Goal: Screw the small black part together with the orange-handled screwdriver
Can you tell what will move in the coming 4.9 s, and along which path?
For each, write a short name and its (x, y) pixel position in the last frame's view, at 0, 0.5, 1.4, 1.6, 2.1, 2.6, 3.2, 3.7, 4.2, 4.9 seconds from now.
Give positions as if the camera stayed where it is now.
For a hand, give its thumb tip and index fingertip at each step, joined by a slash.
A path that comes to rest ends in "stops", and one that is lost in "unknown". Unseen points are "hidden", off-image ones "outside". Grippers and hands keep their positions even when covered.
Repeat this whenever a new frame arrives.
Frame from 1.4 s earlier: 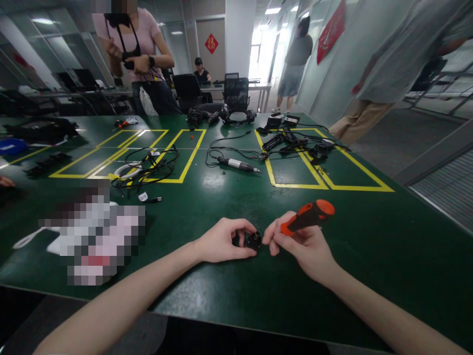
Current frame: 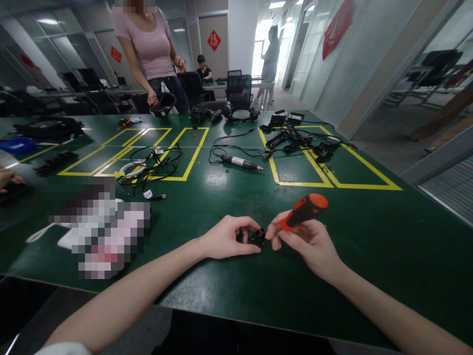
orange and black screwdriver: (296, 216) (295, 205) (292, 220) (296, 213) (289, 210) (287, 217) (286, 213) (286, 218) (293, 217) (297, 216)

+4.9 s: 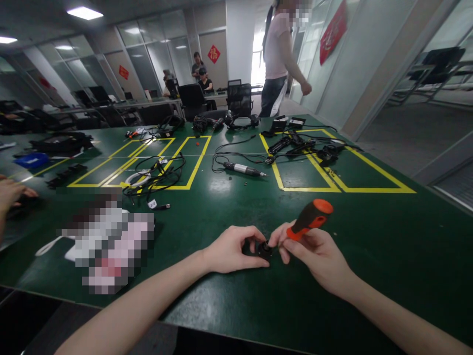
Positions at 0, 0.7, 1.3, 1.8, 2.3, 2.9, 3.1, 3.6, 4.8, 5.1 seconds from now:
orange and black screwdriver: (302, 224) (296, 219) (296, 222) (304, 221) (300, 221) (300, 222) (298, 224) (298, 226) (296, 215) (303, 236)
right hand: (297, 239)/(295, 247) (299, 236)/(290, 241) (297, 239)/(294, 242) (298, 238)/(295, 240) (298, 240)/(294, 239) (295, 241)/(295, 245) (298, 238)/(293, 245) (297, 239)/(293, 248) (303, 240)/(297, 234) (290, 251)/(298, 252)

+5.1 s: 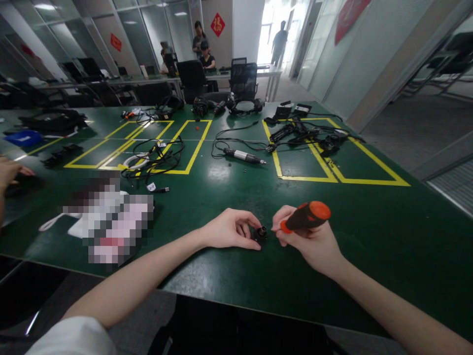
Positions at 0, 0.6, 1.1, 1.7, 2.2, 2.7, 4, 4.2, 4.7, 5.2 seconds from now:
orange and black screwdriver: (297, 221) (293, 211) (297, 212) (292, 221) (290, 208) (289, 209) hidden hidden hidden (314, 327)
small black part: (259, 234) (258, 234) (258, 233) (258, 232) (257, 232) (257, 233) (258, 229) (258, 229) (257, 228) (254, 222)
left hand: (277, 254)/(276, 234) (277, 253)/(276, 234) (276, 253)/(273, 233) (274, 251)/(270, 235) (273, 248)/(270, 234) (271, 249)/(270, 235) (279, 246)/(278, 232) (279, 246)/(278, 231) (278, 244)/(277, 230) (269, 234)/(274, 223)
right hand: (284, 233)/(291, 234) (292, 225)/(290, 231) (292, 226)/(291, 232) (288, 231)/(287, 235) (291, 225)/(286, 230) (291, 225)/(284, 232) (260, 314)/(260, 316) unknown

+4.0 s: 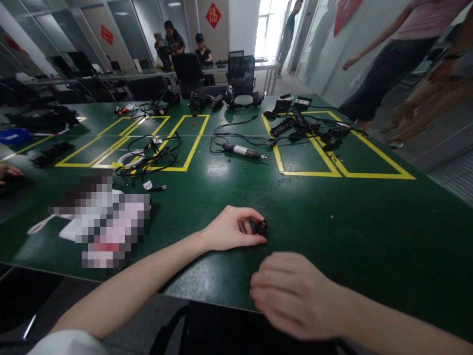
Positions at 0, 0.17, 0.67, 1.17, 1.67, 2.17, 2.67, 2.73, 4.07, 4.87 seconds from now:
orange and black screwdriver: hidden hidden hidden (325, 334) (291, 189) (284, 191) (289, 192) (287, 192) (290, 197) (290, 200)
left hand: (283, 245)/(281, 229) (283, 244)/(280, 229) (281, 243)/(280, 228) (272, 232)/(277, 221) (274, 233)/(277, 223) (272, 233)/(277, 224) (278, 233)/(276, 225) stops

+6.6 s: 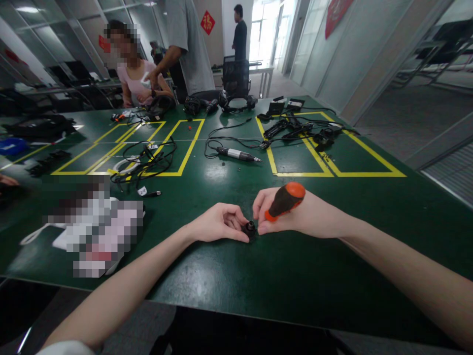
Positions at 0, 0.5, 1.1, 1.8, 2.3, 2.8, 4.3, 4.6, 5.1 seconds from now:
left hand: (266, 246)/(259, 231) (263, 243)/(266, 228) (269, 245)/(267, 230) (271, 246)/(266, 234) (270, 245)/(267, 233) (270, 244)/(267, 234) (271, 245)/(269, 234) stops
right hand: (269, 237)/(278, 229) (271, 237)/(271, 221) (270, 222)/(272, 217) (272, 225)/(277, 220) (276, 226)/(277, 221) (277, 224)/(278, 223) (279, 221)/(278, 221) (280, 219)/(275, 229) (280, 217)/(275, 227)

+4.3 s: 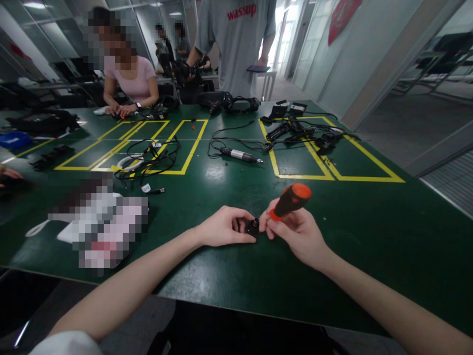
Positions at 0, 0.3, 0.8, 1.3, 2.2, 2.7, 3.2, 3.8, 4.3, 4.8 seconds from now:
orange and black screwdriver: (284, 205) (280, 203) (284, 201) (282, 202) (288, 208) (284, 205) (287, 208) (282, 209) (288, 205) (313, 195)
right hand: (282, 220)/(280, 221) (284, 218)/(277, 228) (283, 216)/(277, 226) (284, 216)/(277, 226) (283, 220)/(283, 226) (281, 219)/(281, 224) (278, 223)/(280, 226) (277, 223)/(284, 234) (285, 218)/(281, 225) (299, 208)/(284, 219)

